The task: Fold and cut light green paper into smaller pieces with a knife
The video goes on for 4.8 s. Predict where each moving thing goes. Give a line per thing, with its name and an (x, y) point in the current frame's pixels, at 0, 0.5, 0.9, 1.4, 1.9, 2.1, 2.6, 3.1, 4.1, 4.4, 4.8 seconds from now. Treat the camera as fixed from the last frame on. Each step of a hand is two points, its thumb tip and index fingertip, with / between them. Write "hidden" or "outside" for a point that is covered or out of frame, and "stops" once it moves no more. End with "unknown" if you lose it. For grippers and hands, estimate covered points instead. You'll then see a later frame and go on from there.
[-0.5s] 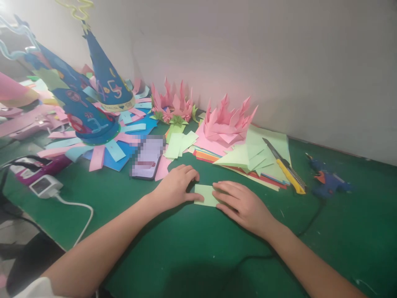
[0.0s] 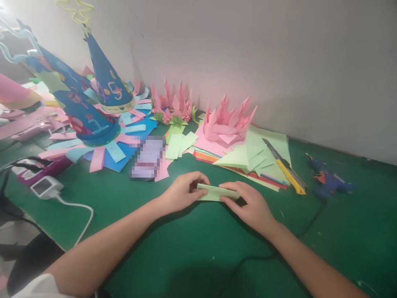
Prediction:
folded light green paper: (217, 194) (214, 204) (209, 197) (209, 200) (208, 205) (207, 205) (207, 207) (208, 211) (211, 204) (217, 195) (218, 192)
left hand: (204, 191)/(206, 188) (215, 207)/(215, 200) (215, 194)/(207, 190) (215, 199)/(210, 195) (216, 201)/(207, 201) (215, 198)/(198, 201) (216, 201)/(199, 202) (215, 203)/(198, 204) (209, 192)/(201, 196) (203, 203)/(199, 202) (196, 199)/(191, 202)
right hand: (224, 196)/(219, 188) (220, 194)/(219, 176) (215, 183)/(215, 184) (214, 185)/(220, 194) (213, 188)/(220, 197) (211, 190)/(219, 199) (211, 190)/(219, 200) (211, 191)/(221, 201) (215, 184)/(222, 194) (222, 177)/(225, 186) (224, 176)/(225, 184)

